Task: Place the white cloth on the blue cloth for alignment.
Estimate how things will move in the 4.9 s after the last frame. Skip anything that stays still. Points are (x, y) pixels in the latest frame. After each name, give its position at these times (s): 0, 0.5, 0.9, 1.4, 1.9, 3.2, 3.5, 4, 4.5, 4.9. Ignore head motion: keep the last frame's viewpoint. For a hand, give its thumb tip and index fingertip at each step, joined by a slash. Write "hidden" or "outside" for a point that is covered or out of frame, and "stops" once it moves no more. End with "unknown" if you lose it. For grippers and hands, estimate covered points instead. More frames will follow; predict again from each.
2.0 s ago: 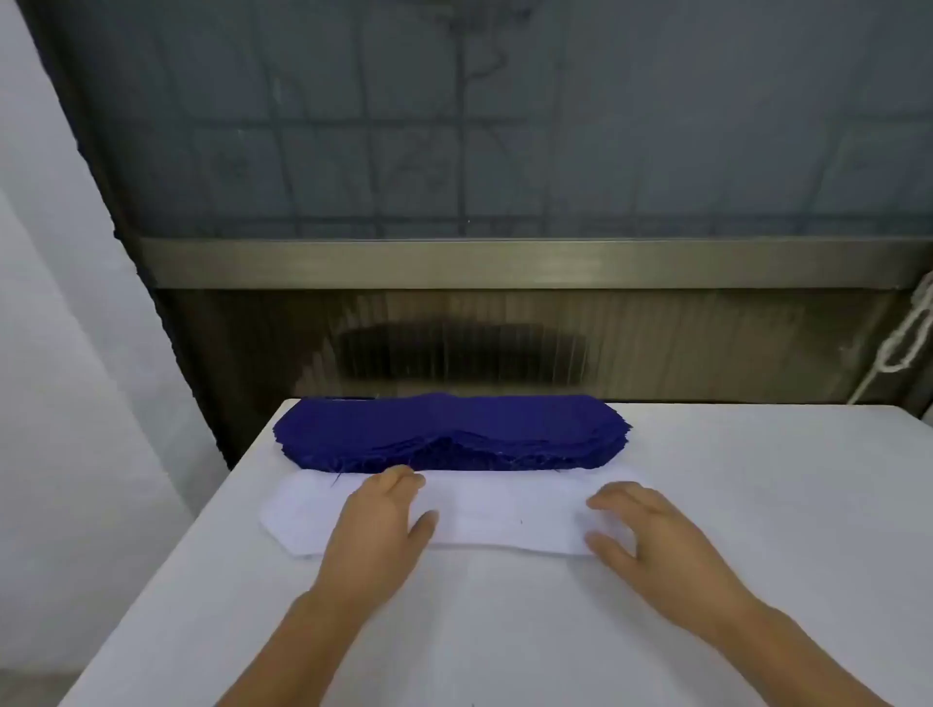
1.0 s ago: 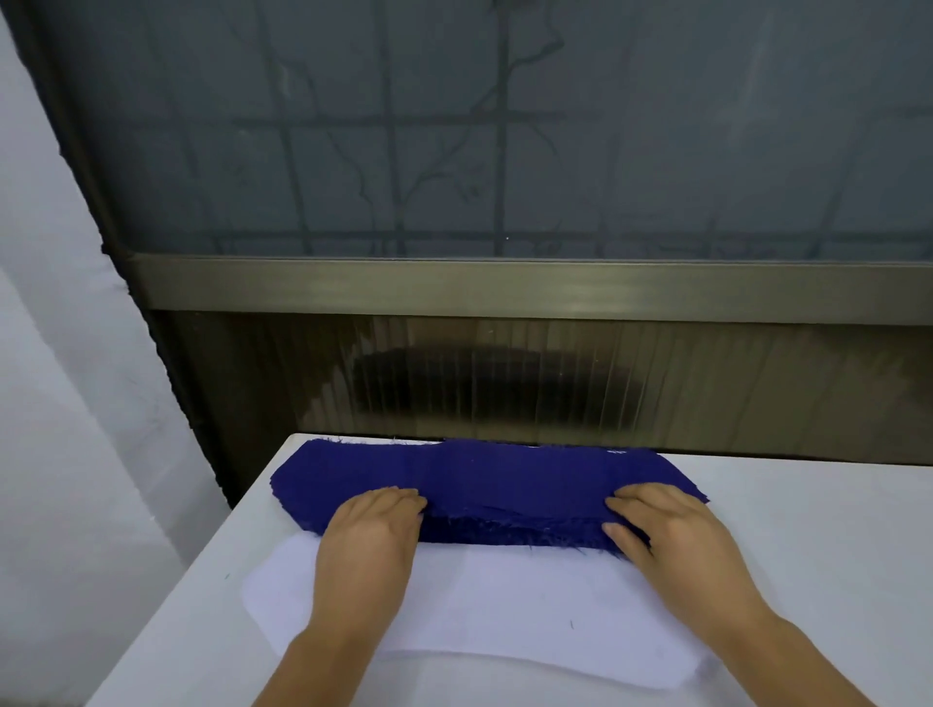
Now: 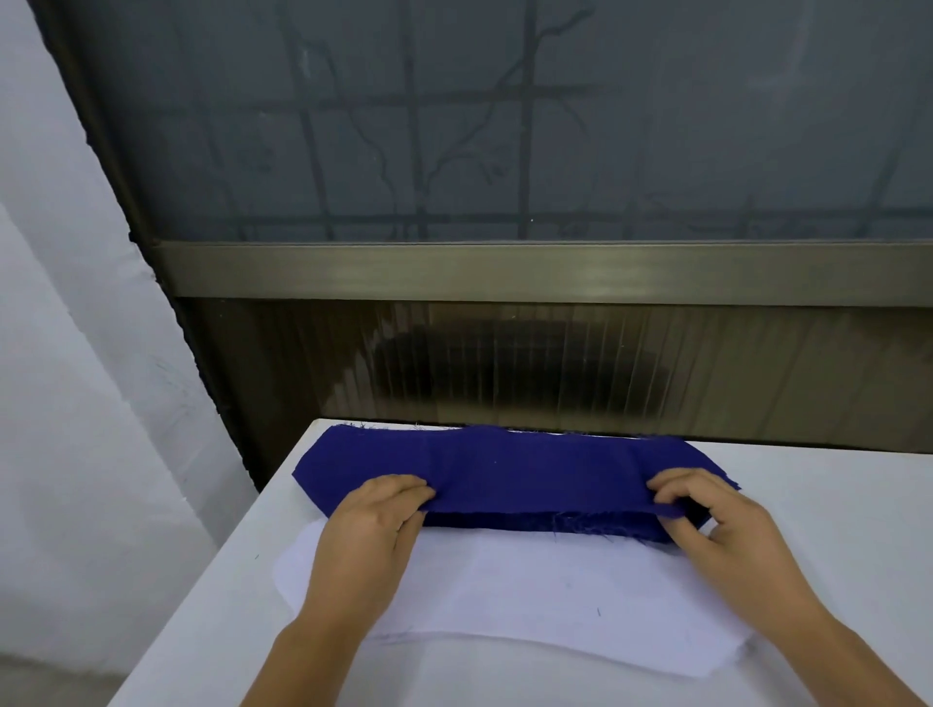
blue cloth piece: (518, 474) (501, 482) outside outside outside outside stops
white cloth piece: (522, 586) (522, 586) (522, 586) (522, 586) (522, 586) (538, 576) (539, 575) (561, 575) (528, 573) outside
left hand: (419, 505)/(434, 478) (378, 526)/(391, 514) (354, 672)/(359, 678) outside outside (519, 591)/(526, 606) (508, 584)/(518, 593) (555, 572)/(542, 560) (377, 571)/(388, 570) outside
right hand: (667, 520)/(651, 510) (684, 504)/(664, 501) (806, 687)/(798, 706) outside outside (660, 581)/(670, 616) (666, 578)/(680, 606) (663, 565)/(677, 596) (697, 607)/(697, 621) outside

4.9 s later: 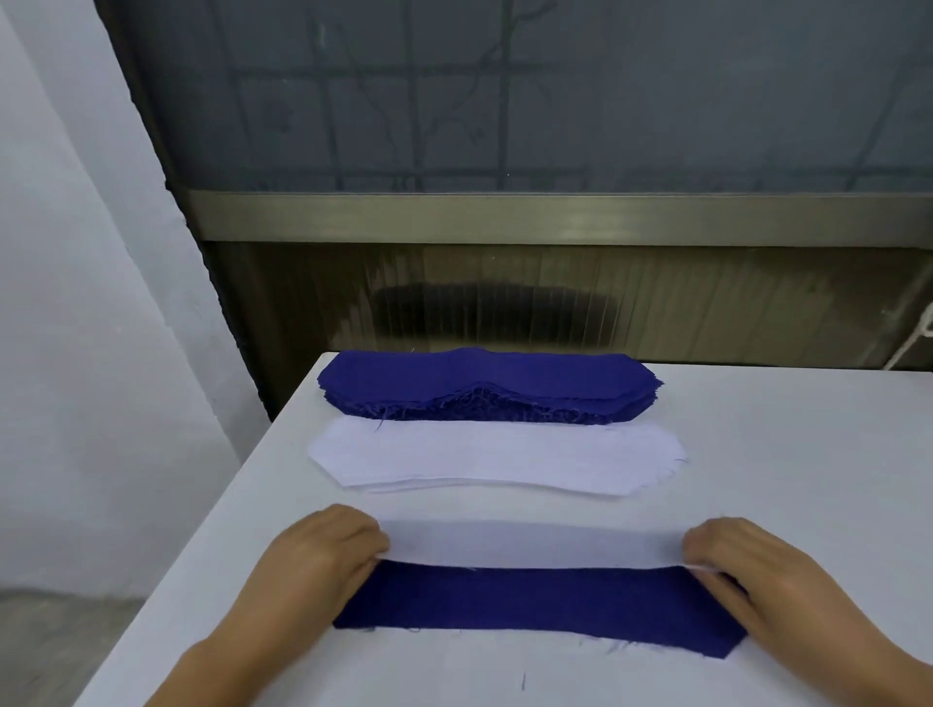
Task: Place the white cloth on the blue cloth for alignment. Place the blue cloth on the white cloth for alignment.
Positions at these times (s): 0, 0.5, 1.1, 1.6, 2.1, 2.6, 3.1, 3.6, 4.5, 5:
white cloth piece: (525, 544) (524, 565) (519, 571) (529, 573) stops
blue cloth piece: (488, 370) (488, 370) (488, 370) (488, 370) (488, 370) (488, 370) (488, 370) (495, 365) (502, 383) (530, 521)
left hand: (376, 550)/(381, 564) (344, 582)/(359, 591) (355, 606)/(347, 606) (429, 520)/(435, 502) (527, 474)/(519, 446) (520, 444)/(517, 449) (515, 387)/(516, 362) (552, 395)/(544, 359) (442, 419)/(451, 403) (368, 512)/(381, 512)
right hand: (696, 557)/(689, 570) (710, 595)/(686, 599) (708, 594)/(669, 610) (643, 503)/(631, 485) (582, 452)/(588, 459) (583, 426)/(587, 433) (590, 408)/(585, 400) (587, 389)/(576, 392) (629, 431)/(611, 424) (699, 522)/(689, 534)

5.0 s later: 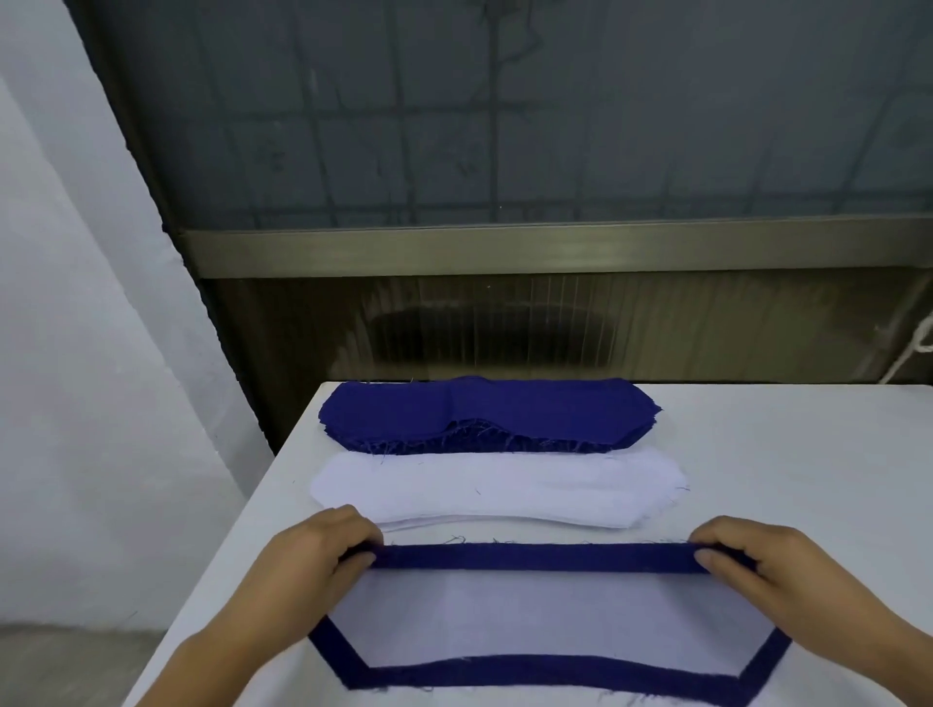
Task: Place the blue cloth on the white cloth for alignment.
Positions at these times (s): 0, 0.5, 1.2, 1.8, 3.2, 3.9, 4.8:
blue cloth piece: (532, 557) (531, 526) (537, 614) (539, 638) (530, 527) stops
blue cloth piece: (488, 404) (488, 404) (488, 404) (488, 404) (488, 404) (517, 397) (500, 390)
left hand: (371, 556)/(384, 556) (362, 524)/(376, 521) (341, 637)/(364, 644) (329, 659)/(353, 664) (489, 408)/(485, 381) (518, 418)/(517, 395) (418, 405)/(428, 396)
right hand: (700, 558)/(690, 571) (704, 529)/(685, 532) (725, 621)/(701, 643) (705, 645)/(692, 674) (575, 417)/(573, 400) (579, 397)/(575, 405) (585, 397)/(576, 399)

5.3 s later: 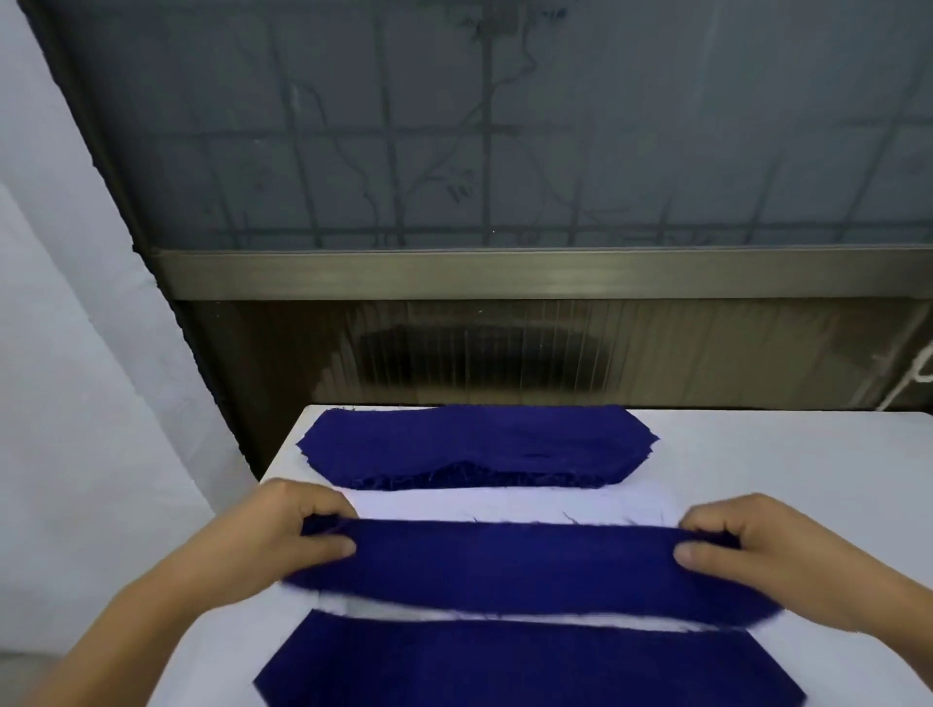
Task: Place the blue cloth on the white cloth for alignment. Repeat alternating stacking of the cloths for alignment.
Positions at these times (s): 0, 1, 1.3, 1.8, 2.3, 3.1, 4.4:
blue cloth piece: (522, 568) (521, 672) (525, 694) (528, 666) stops
white cloth piece: (488, 504) (488, 504) (488, 504) (488, 504) (538, 527) (528, 529) (515, 679)
left hand: (352, 539)/(366, 534) outside outside (473, 572)/(487, 548) (530, 514)/(529, 507) (523, 504)/(514, 529) (334, 692)/(350, 704)
right hand: (667, 548)/(675, 575) (726, 706)/(687, 703) outside/(674, 629) (584, 531)/(580, 519) (580, 503)/(600, 526) (552, 498)/(549, 503) outside

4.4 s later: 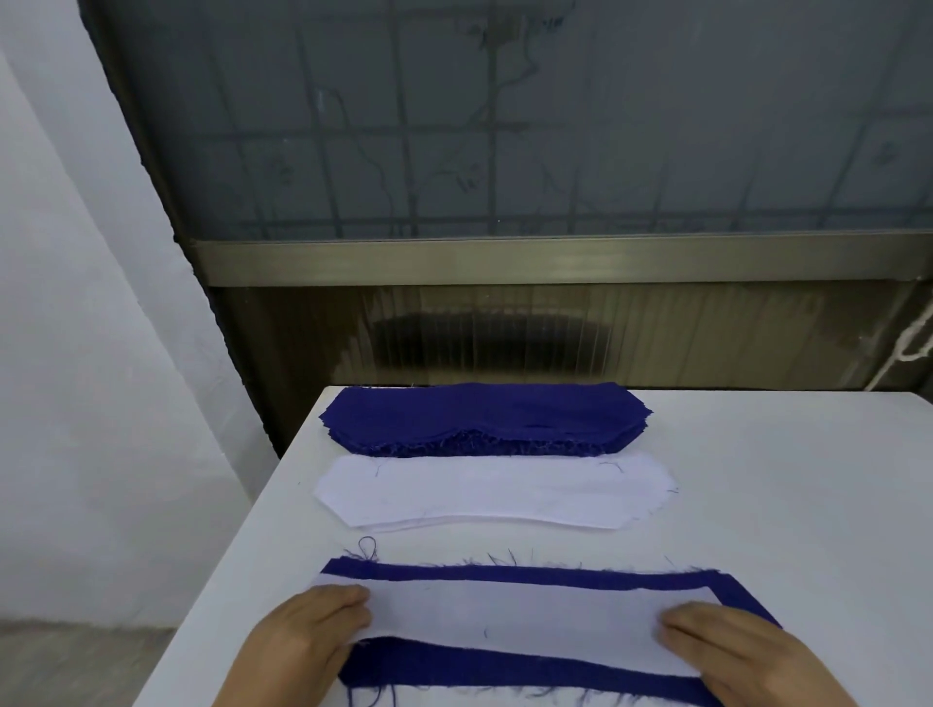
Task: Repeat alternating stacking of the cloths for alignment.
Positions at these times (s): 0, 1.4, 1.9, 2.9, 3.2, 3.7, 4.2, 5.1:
white cloth piece: (518, 617) (526, 626) (526, 635) (526, 635) (526, 635) (526, 635) (526, 635) hidden
white cloth piece: (496, 488) (496, 488) (496, 488) (529, 482) (527, 498) (538, 618) (534, 622) (532, 624)
left hand: (361, 609)/(373, 629) (373, 666)/(395, 645) (494, 496)/(505, 470) (503, 474)/(502, 477) (432, 519)/(442, 508) (399, 630)/(416, 624) (388, 646)/(399, 626) (411, 644)/(408, 640)
right hand: (694, 631)/(658, 639) (678, 631)/(686, 658) (579, 497)/(569, 483) (567, 477)/(561, 481) (622, 531)/(622, 538) (695, 670)/(678, 654) (691, 656)/(671, 657) (703, 687)/(691, 651)

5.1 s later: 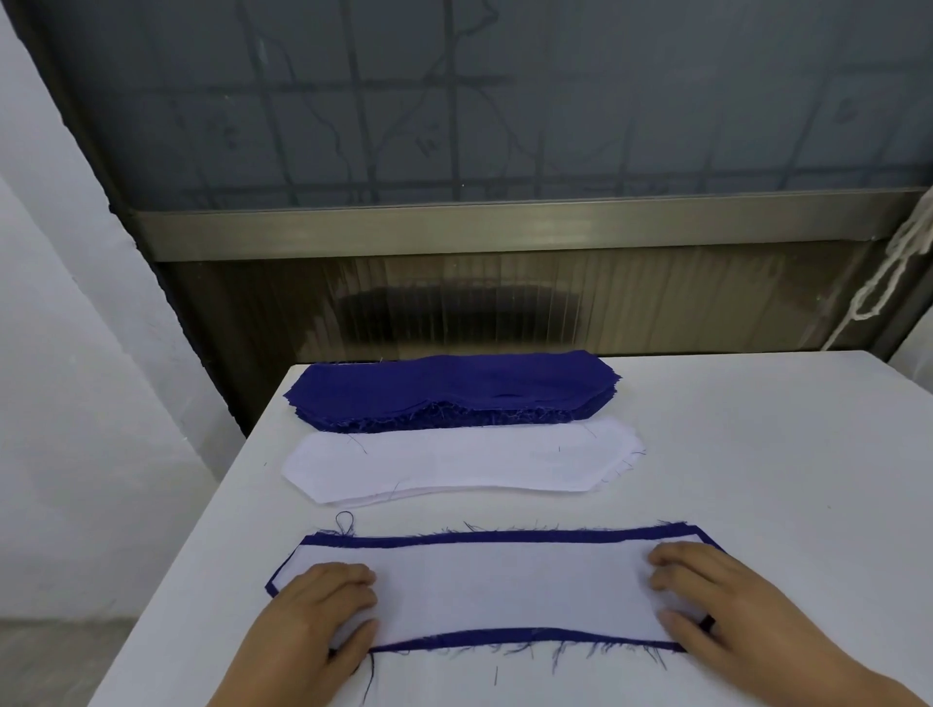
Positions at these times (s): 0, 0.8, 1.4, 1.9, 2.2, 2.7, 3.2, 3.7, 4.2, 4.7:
blue cloth piece: (452, 380) (452, 380) (482, 370) (476, 387) (502, 523) (499, 522) (506, 578) (506, 584) stops
left hand: (381, 613)/(381, 610) (454, 380)/(457, 358) (466, 373)/(466, 375) (411, 400)/(418, 389) (389, 515)/(397, 513) (333, 555)/(351, 546) (331, 620)/(355, 618) (337, 623)/(368, 629) (385, 597)/(365, 608) (491, 458)/(498, 439)
right hand: (667, 633)/(655, 601) (540, 386)/(533, 377) (540, 367)/(537, 374) (556, 416)/(547, 413) (619, 526)/(615, 533) (665, 536)/(643, 538) (688, 653)/(661, 614) (673, 601)/(663, 616) (640, 621)/(631, 593) (555, 456)/(547, 444)

